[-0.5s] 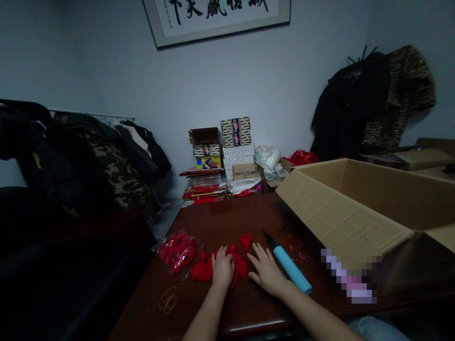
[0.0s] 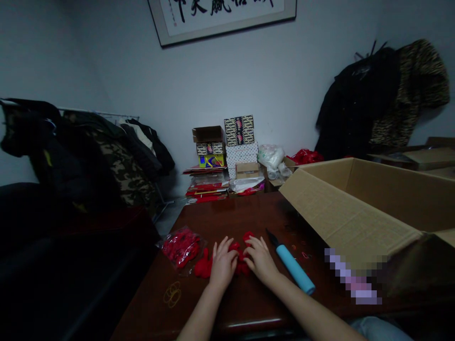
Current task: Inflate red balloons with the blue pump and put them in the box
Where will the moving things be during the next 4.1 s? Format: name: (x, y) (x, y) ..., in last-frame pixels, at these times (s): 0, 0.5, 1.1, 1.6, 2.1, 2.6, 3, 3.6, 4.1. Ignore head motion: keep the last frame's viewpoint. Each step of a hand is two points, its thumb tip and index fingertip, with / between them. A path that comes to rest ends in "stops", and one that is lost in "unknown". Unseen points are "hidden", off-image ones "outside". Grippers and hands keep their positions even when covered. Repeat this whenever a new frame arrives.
blue hand pump: (291, 265) (291, 265) (291, 265) (287, 259) (261, 270) (258, 275) (256, 277) (255, 288) (250, 270)
red balloon: hidden hidden hidden hidden (223, 240) (224, 243) (226, 244) (229, 243) (231, 231)
left hand: (234, 258)/(240, 256) (245, 263)/(249, 266) (235, 251)/(235, 249) (230, 248)/(230, 246) (222, 239)/(221, 237) (222, 240)/(222, 238) (224, 241)/(228, 237) (232, 242)/(234, 244) (234, 228)/(236, 232)
right hand: (248, 259)/(245, 256) (245, 246)/(242, 245) (250, 263)/(245, 256) (284, 263)/(289, 254) (264, 282)/(263, 266) (262, 289)/(261, 274) (260, 291)/(259, 277) (254, 290)/(255, 281) (251, 282)/(256, 277)

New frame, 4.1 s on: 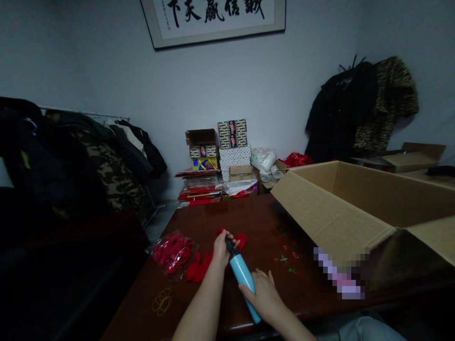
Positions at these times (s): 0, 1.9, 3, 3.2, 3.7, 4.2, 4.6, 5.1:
blue hand pump: (241, 272) (250, 311) (256, 315) (248, 304) (247, 305) (252, 310) (238, 290) (245, 301)
red balloon: (223, 234) (212, 234) (207, 231) (212, 237) (214, 234) (207, 237) (212, 233) (205, 229)
left hand: (226, 230)/(227, 234) (219, 246)/(220, 251) (214, 243)/(214, 246) (219, 249)/(220, 253) (220, 245)/(221, 250) (218, 248)/(219, 252) (220, 246)/(221, 252) (214, 239)/(215, 244)
right hand: (242, 284)/(248, 279) (257, 329)/(262, 318) outside/(269, 324) (255, 322)/(258, 305) (257, 331)/(261, 311) (261, 331)/(264, 317) (242, 300)/(247, 291) (255, 324)/(260, 305)

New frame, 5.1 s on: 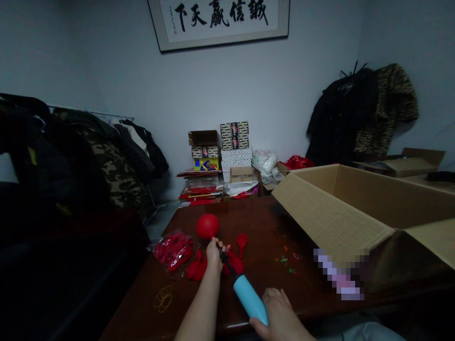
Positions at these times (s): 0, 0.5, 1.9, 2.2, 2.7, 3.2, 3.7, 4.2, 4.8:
blue hand pump: (247, 296) (257, 309) (257, 311) (243, 287) (236, 282) (260, 314) (247, 284) (246, 286) (251, 295)

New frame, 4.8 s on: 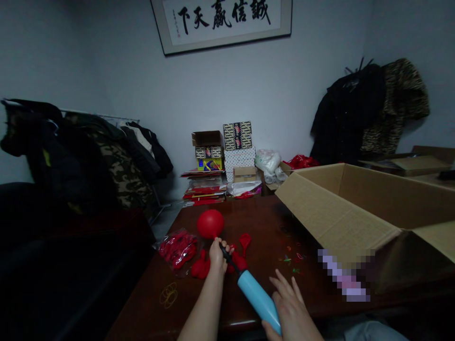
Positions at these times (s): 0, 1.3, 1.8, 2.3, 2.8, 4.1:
blue hand pump: (254, 293) (253, 300) (240, 284) (256, 309) (253, 302) (255, 307)
right hand: (271, 324)/(269, 302) (269, 330)/(269, 315) (247, 305)/(250, 292) (275, 327)/(272, 328) (267, 331)/(267, 318) (273, 331)/(269, 323)

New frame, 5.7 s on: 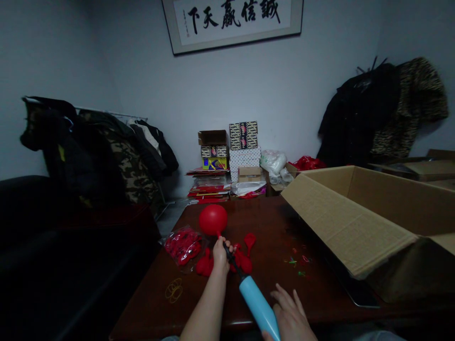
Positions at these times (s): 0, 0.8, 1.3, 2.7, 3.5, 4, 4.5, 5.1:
blue hand pump: (255, 299) (261, 309) (263, 304) (263, 309) (248, 293) (266, 313) (262, 305) (252, 286)
red balloon: (213, 220) (211, 222) (214, 222) (210, 226) (210, 225) (209, 223) (215, 222) (224, 230)
left hand: (224, 235)/(224, 241) (221, 234)/(222, 240) (224, 234)/(225, 240) (219, 235)/(220, 240) (222, 237)/(223, 243) (218, 236)/(219, 240) (223, 236)/(225, 242) (231, 242)/(232, 247)
right hand: (270, 331)/(271, 315) (283, 328)/(277, 330) (282, 337)/(281, 324) (283, 331)/(279, 327) (260, 322)/(262, 306) unknown

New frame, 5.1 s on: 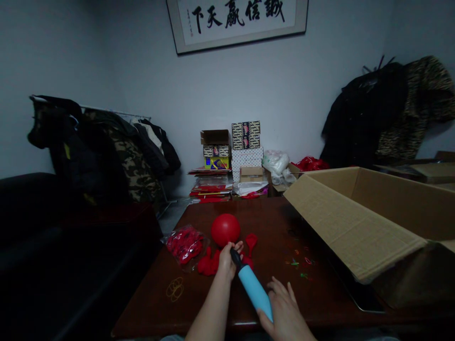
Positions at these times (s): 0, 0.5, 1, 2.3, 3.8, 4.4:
blue hand pump: (253, 287) (264, 309) (256, 301) (257, 304) (263, 308) (248, 288)
red balloon: (225, 229) (214, 225) (215, 226) (210, 222) (213, 222) (224, 225)
left hand: (232, 242)/(233, 246) (225, 236)/(226, 240) (226, 238)/(228, 243) (221, 236)/(222, 241) (222, 232)/(222, 237) (228, 237)/(229, 244)
right hand: (262, 310)/(264, 296) (285, 330)/(281, 330) (270, 332)/(271, 318) (274, 332)/(272, 322) (281, 336)/(279, 329) (255, 312)/(258, 300)

